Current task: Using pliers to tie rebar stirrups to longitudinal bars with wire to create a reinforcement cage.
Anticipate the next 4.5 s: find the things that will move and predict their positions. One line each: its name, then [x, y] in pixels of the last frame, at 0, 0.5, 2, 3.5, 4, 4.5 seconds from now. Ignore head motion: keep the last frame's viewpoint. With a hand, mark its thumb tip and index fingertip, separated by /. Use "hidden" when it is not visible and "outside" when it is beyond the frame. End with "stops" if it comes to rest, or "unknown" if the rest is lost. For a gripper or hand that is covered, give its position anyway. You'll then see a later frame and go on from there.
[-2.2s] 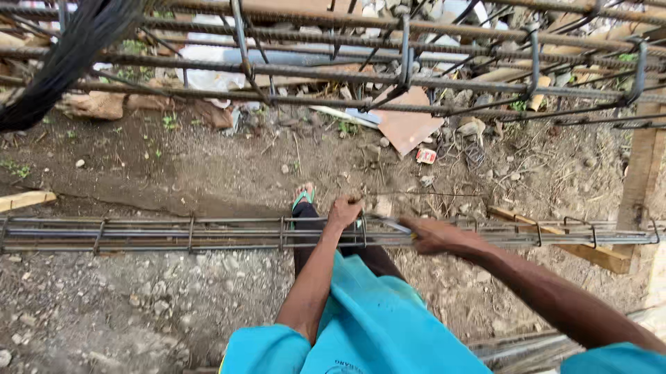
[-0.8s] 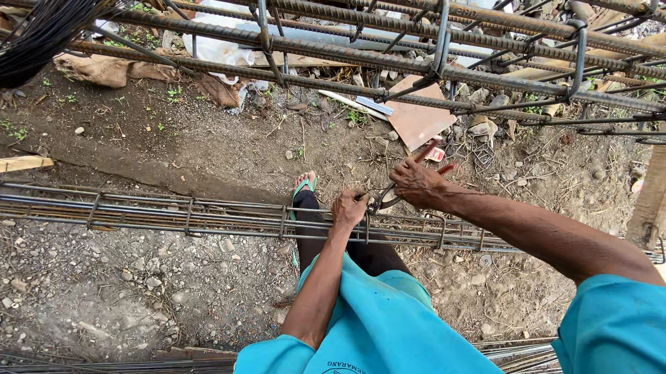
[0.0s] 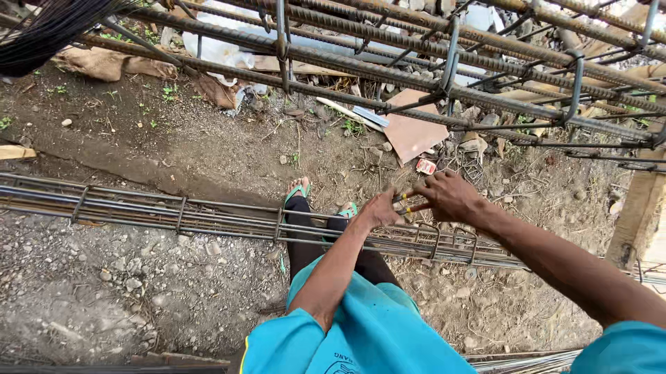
red-handled pliers: [412, 202] [413, 199] [397, 364] hidden hidden hidden
left hand: [408, 225]/[400, 198] [406, 221]/[405, 204] [384, 365]/[377, 358] outside/[368, 370] [373, 373]/[367, 370] outside
right hand: [428, 204]/[416, 191] [427, 194]/[417, 185] outside/[410, 367] unknown

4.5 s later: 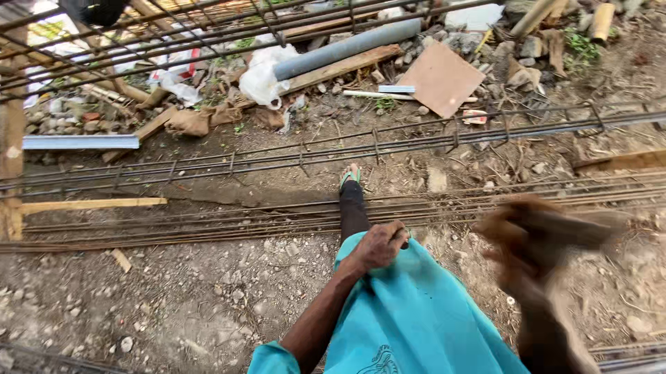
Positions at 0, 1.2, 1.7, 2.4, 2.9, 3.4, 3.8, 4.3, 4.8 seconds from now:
red-handled pliers: hidden [431, 198] [401, 179] [397, 177] [391, 183] [387, 191] [382, 192] [389, 178] [394, 161]
thin black tie wire: hidden hidden [375, 168] [373, 150] [372, 154] [376, 166] [377, 164] [381, 164] [376, 162]
left hand: [406, 235]/[405, 238] [372, 162]/[371, 153] [372, 178]/[369, 169] [375, 148]/[376, 157] [375, 147]/[375, 157] [381, 165]/[381, 165] [383, 158]/[376, 160] [381, 159]/[375, 162] [377, 163]/[373, 169]
right hand: [528, 227]/[517, 210] [426, 205]/[422, 205] [393, 180]/[394, 180] [382, 167]/[383, 168] [380, 159]/[382, 170] [378, 163]/[389, 172] [380, 169]/[378, 172] [385, 169]/[380, 170] [377, 154]/[384, 160]

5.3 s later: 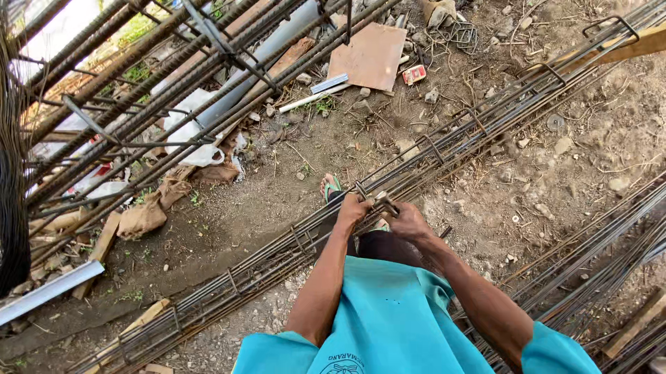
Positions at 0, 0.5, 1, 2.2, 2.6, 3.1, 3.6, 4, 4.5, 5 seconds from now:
red-handled pliers: [390, 208] [401, 232] [407, 258] [402, 248] [401, 263] [399, 269] [422, 249] [509, 252] [482, 212] [499, 177]
thin black tie wire: [367, 202] [370, 205] [377, 224] hidden hidden hidden hidden hidden hidden hidden
left hand: [369, 202]/[364, 211] [371, 200]/[361, 209] [372, 228]/[368, 218] [397, 214]/[393, 222] [394, 220]/[402, 223] [405, 228]/[401, 239] [424, 220]/[420, 222] [473, 238]/[480, 229] [486, 187]/[485, 183] [430, 172]/[424, 169]
right hand: [382, 217]/[383, 217] [383, 217]/[385, 221] [385, 253]/[385, 236] [392, 265]/[399, 249] [396, 284]/[401, 290] [390, 279]/[391, 283] [411, 269]/[414, 273] [487, 272]/[483, 257] [471, 210]/[464, 208] [484, 174]/[483, 175]

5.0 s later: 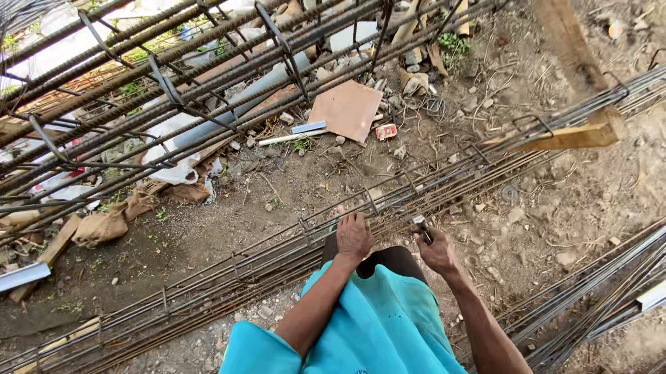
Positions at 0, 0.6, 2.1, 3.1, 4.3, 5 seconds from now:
red-handled pliers: [426, 234] [423, 234] [444, 242] [429, 229] [403, 232] [392, 236]
left hand: [368, 221]/[364, 217] [390, 212]/[375, 214] [380, 216]/[339, 201] [392, 216]/[371, 180] [371, 207]/[371, 209] [379, 212]/[379, 214]
right hand: [413, 229]/[413, 230] [421, 243]/[420, 234] [434, 245]/[434, 239] [423, 236]/[425, 228] [391, 217]/[393, 217] [378, 214]/[383, 219]

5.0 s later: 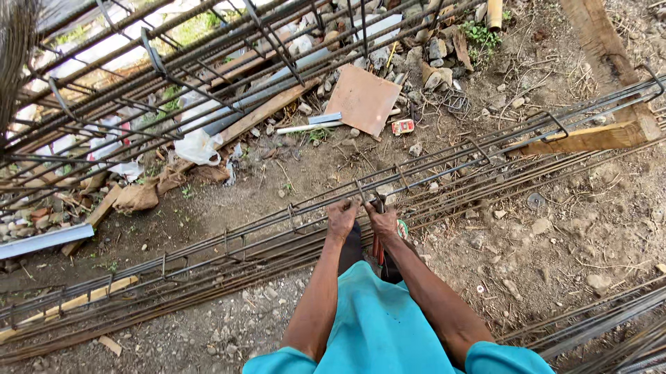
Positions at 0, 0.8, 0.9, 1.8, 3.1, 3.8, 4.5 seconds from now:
red-handled pliers: [379, 226] [378, 225] [378, 223] [379, 220] [390, 228] [371, 225] [384, 247]
thin black tie wire: [356, 202] [367, 198] [367, 197] [365, 203] [370, 203] [365, 201] [360, 207]
left hand: [360, 198]/[362, 201] [366, 190]/[362, 197] [368, 188]/[364, 196] [364, 195]/[358, 201] [369, 198]/[366, 204] [368, 191]/[358, 201] [360, 213]/[358, 212]
right hand: [366, 202]/[372, 209] [374, 193]/[369, 197] [378, 193]/[371, 198] [367, 201]/[367, 205] [373, 209]/[374, 212] [365, 218]/[366, 218] [370, 242]/[362, 230]

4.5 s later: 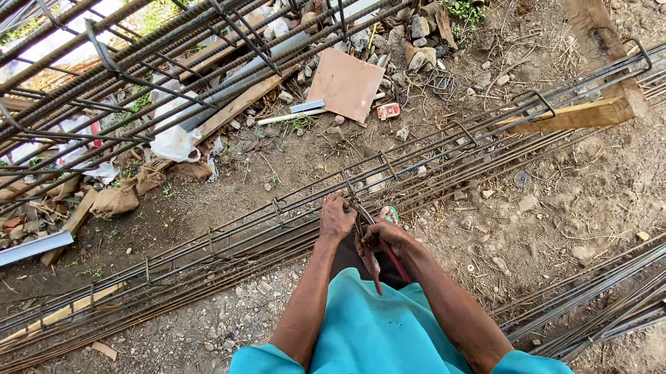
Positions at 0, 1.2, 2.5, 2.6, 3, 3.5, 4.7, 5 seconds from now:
red-handled pliers: [377, 244] [386, 231] [432, 211] [430, 214] [384, 198] [375, 158] [365, 174] [364, 181]
thin black tie wire: [350, 205] hidden hidden hidden hidden [332, 169] [337, 168] [335, 165]
left hand: [351, 211]/[349, 209] [377, 206]/[377, 218] [355, 207]/[356, 202] [358, 209]/[359, 206] [360, 197]/[364, 199] [332, 173]/[331, 175] [338, 158]/[339, 162] [335, 155]/[337, 156]
right hand: [362, 241]/[354, 228] [383, 257]/[388, 244] [425, 227]/[426, 221] [419, 225]/[417, 221] [383, 212]/[385, 215] [381, 173]/[383, 173] [353, 179]/[354, 179] [353, 177]/[354, 182]

